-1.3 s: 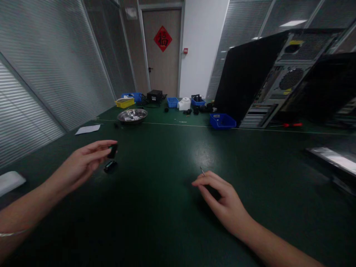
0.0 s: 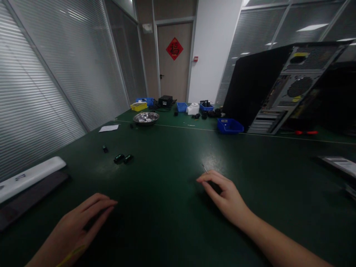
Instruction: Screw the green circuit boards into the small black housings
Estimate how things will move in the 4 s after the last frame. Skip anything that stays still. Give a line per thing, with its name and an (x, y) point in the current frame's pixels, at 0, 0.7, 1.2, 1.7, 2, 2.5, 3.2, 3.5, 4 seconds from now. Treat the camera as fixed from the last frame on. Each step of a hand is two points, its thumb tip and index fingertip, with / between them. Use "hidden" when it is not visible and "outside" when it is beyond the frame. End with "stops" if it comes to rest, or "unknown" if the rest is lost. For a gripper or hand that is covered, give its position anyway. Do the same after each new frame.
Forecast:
small screwdriver with dark green handle: (206, 173) (207, 180) (207, 176) (206, 175) (208, 178) (205, 178) (207, 183) stops
small black housing: (128, 159) (128, 159) (128, 159) (139, 159) (184, 178) (189, 176) (188, 179) stops
small green circuit board: (128, 157) (128, 157) (128, 157) (138, 158) (188, 177) (190, 175) (189, 178) stops
left hand: (111, 214)/(118, 206) (107, 225)/(115, 213) (126, 177)/(127, 172) (142, 162)/(142, 161) (189, 183)/(193, 179) (191, 179)/(197, 171) (191, 180)/(196, 175) stops
right hand: (204, 183)/(198, 184) (205, 187)/(197, 186) (205, 186)/(198, 187) (204, 184)/(196, 183) (206, 181)/(204, 167) (202, 185)/(194, 170) (201, 186)/(192, 177) stops

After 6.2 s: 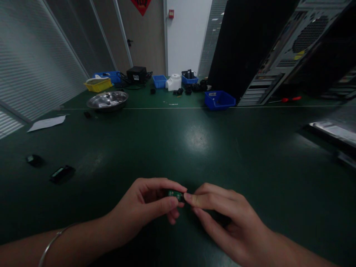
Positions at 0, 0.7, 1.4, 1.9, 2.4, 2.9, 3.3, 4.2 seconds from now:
small screwdriver with dark green handle: (209, 211) (206, 200) (205, 209) (205, 207) (204, 201) (204, 200) (203, 202) (206, 208)
small black housing: (175, 196) (169, 195) (172, 191) (173, 180) (175, 185) (174, 190) stops
small green circuit board: (175, 195) (166, 192) hidden hidden (174, 186) (174, 189) (172, 191) (174, 192)
left hand: (179, 203)/(187, 192) (173, 200)/(175, 195) (180, 205)/(179, 190) (173, 188)/(181, 177) (168, 181)/(180, 180) (179, 198)/(182, 188) (180, 199)/(182, 186) (180, 202)/(183, 190)
right hand: (200, 214)/(180, 210) (201, 208)/(187, 192) (202, 218)/(183, 195) (199, 213)/(180, 190) (199, 208)/(184, 187) (198, 211)/(182, 191) (198, 211)/(181, 191) (199, 214)/(181, 204)

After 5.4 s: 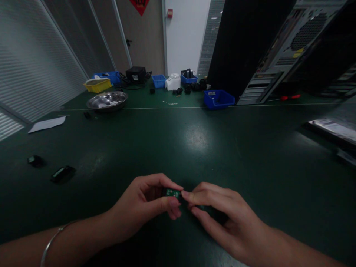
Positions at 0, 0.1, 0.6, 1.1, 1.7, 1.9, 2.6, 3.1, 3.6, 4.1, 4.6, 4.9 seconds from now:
small screwdriver with dark green handle: (206, 210) (206, 210) (203, 208) (203, 201) (201, 205) (201, 206) (203, 204) (206, 209) (207, 212) (207, 211) (208, 209) (207, 212)
small black housing: (173, 194) (173, 194) (173, 196) (174, 192) (175, 182) (176, 183) (173, 188) (172, 193) stops
small green circuit board: (172, 194) (172, 194) (173, 196) (172, 192) (175, 182) (176, 183) (172, 188) (171, 191) stops
left hand: (182, 203)/(185, 194) (182, 204)/(185, 193) (181, 205)/(186, 192) (179, 200)/(185, 189) (176, 187)/(175, 174) (174, 186)/(180, 172) (178, 194)/(185, 184) (176, 198)/(186, 188) (176, 200)/(187, 191) (178, 201)/(188, 192) stops
right hand: (197, 215)/(179, 207) (197, 214)/(179, 206) (197, 216)/(182, 204) (199, 212)/(183, 191) (198, 214)/(179, 192) (196, 215)/(175, 195) (198, 210)/(180, 194) (196, 208)/(178, 201) (196, 211)/(176, 207) (196, 212)/(178, 208) (196, 210)/(179, 208) (196, 212)/(177, 210)

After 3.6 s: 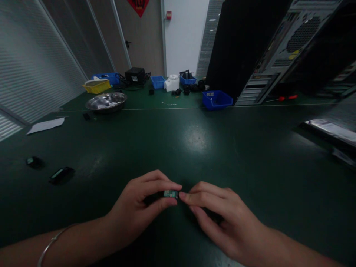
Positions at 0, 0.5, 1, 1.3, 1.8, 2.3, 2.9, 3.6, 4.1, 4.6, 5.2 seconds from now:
small screwdriver with dark green handle: (205, 211) (205, 210) (205, 208) (205, 211) (203, 193) (204, 194) (182, 225) (208, 198) (209, 200) (212, 197) (213, 194)
small black housing: (171, 195) (171, 193) (171, 193) (171, 194) (164, 180) (161, 176) (163, 175) (175, 191) (179, 202) (180, 204) (185, 205)
small green circuit board: (171, 194) (170, 193) (170, 192) (171, 192) (170, 196) (168, 199) hidden hidden hidden hidden (191, 207)
left hand: (174, 200)/(185, 190) (176, 201)/(186, 191) (178, 198)/(186, 190) (177, 200)/(185, 189) (170, 188)/(173, 172) (170, 179)/(171, 173) (172, 182)/(174, 172) (185, 201)/(188, 190) (194, 214)/(195, 205) (194, 214)/(200, 207) (195, 216)/(199, 206)
right hand: (194, 210)/(174, 206) (194, 211)/(176, 207) (194, 209)/(177, 207) (194, 211)/(175, 209) (198, 196)/(184, 185) (197, 197)/(189, 194) (185, 224)/(168, 220) (196, 203)/(190, 204) (193, 206)/(191, 209) (187, 208)/(197, 199) (191, 203)/(197, 200)

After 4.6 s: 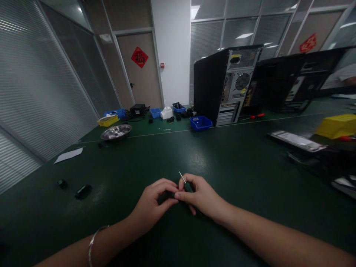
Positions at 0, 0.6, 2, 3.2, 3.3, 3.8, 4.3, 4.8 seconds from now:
left hand: (178, 201)/(181, 196) (179, 203)/(181, 197) (176, 199)/(176, 196) (175, 190)/(176, 189) (174, 190)/(174, 188) (177, 196)/(176, 190) (175, 191)/(176, 187) (177, 195)/(177, 189)

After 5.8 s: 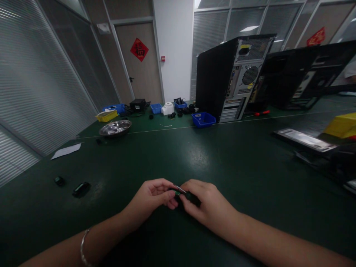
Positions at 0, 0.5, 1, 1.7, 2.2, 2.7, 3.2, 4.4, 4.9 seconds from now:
left hand: (177, 194)/(180, 191) (178, 196)/(179, 191) (176, 197)/(177, 192) (174, 191)/(179, 188) (175, 192)/(175, 192) (177, 195)/(175, 191) (177, 194)/(175, 191) (178, 198)/(179, 189) (180, 202)/(179, 194)
right hand: (183, 199)/(178, 201) (182, 197)/(177, 197) (183, 200)/(176, 197) (182, 197)/(174, 191) (180, 203)/(175, 191) (179, 208)/(172, 199) (179, 208)/(170, 199) (179, 202)/(176, 191) (183, 202)/(180, 199)

